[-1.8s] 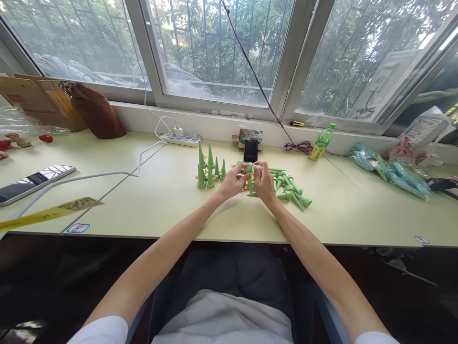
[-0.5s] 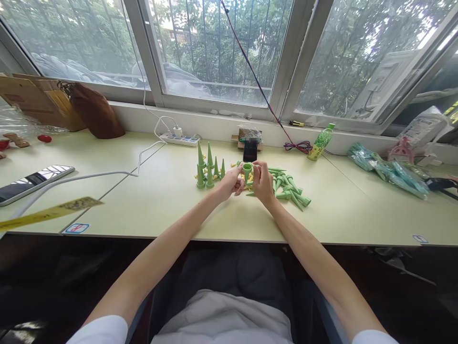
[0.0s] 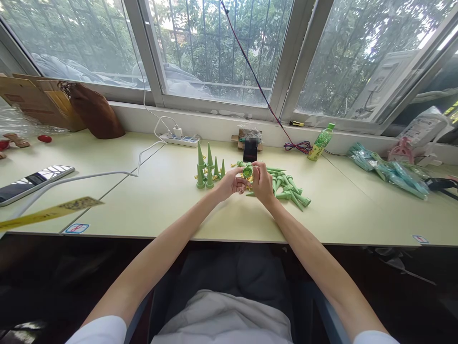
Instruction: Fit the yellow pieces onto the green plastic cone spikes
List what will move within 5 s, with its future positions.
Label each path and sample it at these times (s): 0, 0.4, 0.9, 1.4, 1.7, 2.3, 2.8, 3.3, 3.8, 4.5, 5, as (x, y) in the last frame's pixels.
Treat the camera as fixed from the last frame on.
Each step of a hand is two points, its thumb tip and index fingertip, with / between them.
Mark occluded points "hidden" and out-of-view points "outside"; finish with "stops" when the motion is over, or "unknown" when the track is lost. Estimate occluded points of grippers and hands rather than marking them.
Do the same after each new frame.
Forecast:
green plastic cone spike: (248, 172) (250, 174) (249, 168) (249, 164) (251, 164) (252, 170) (253, 174) (248, 172) (250, 177) (248, 175) (247, 172)
left hand: (246, 166)/(247, 175) (250, 168)/(250, 168) (251, 171)/(249, 164) (253, 176)/(250, 159) (252, 175)/(253, 162) (250, 178)/(258, 164) (252, 171)/(255, 174) (250, 165)/(246, 172) (254, 171)/(248, 171) (250, 179)/(253, 170) (250, 176)/(253, 168)

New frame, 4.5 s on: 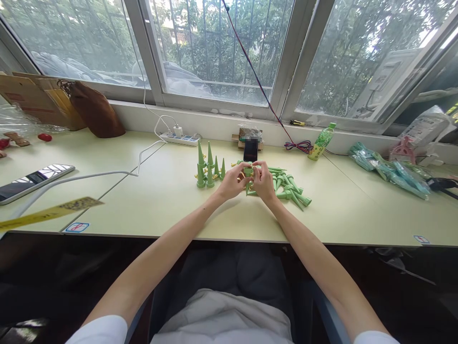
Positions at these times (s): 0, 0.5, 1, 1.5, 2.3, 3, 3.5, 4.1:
green plastic cone spike: (248, 174) (247, 171) (244, 166) (247, 167) (250, 171) (247, 162) stops
left hand: (251, 178)/(253, 170) (250, 176)/(253, 167) (247, 171)/(247, 159) (245, 160)/(245, 174) (253, 167)/(248, 176) (254, 172)/(248, 177) (254, 174)/(249, 178) (249, 175)/(250, 173)
right hand: (254, 166)/(252, 168) (254, 165)/(252, 167) (252, 165)/(252, 175) (255, 164)/(253, 172) (255, 165)/(255, 175) (255, 165)/(257, 176) stops

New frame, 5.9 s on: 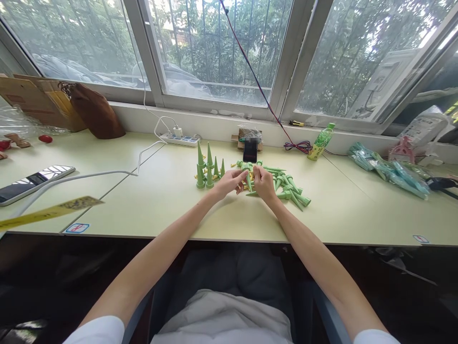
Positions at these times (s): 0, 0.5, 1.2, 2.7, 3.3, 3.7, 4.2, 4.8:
green plastic cone spike: (249, 179) (248, 170) (250, 170) (243, 177) (242, 179) stops
right hand: (253, 165)/(257, 178) (253, 165)/(256, 179) (250, 166)/(259, 178) (245, 171)/(250, 178) (245, 171)/(251, 179) (250, 168)/(254, 177) (245, 173)/(251, 180) (242, 174)/(250, 181)

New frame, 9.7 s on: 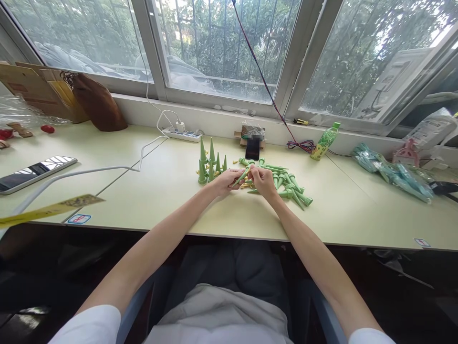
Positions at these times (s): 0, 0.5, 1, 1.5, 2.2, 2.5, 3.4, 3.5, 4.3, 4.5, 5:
green plastic cone spike: (242, 177) (242, 177) (242, 176) (238, 170) (236, 158) (236, 163) (238, 181) (238, 182) (240, 188) stops
left hand: (249, 169)/(244, 180) (250, 169)/(246, 179) (250, 169)/(246, 179) (249, 166)/(243, 170) (238, 163)/(238, 152) (239, 166)/(239, 155) (239, 171)/(239, 161) (239, 171)/(239, 161) (239, 173)/(242, 170) (239, 170)/(243, 167) (244, 173)/(247, 173)
right hand: (250, 164)/(251, 181) (252, 163)/(254, 182) (252, 163)/(254, 182) (255, 163)/(256, 177) (233, 186)/(232, 185) (236, 186)/(233, 186) (246, 178)/(241, 180) (249, 176)/(243, 177) (254, 170)/(248, 169) (254, 170)/(248, 169) (250, 169)/(247, 169)

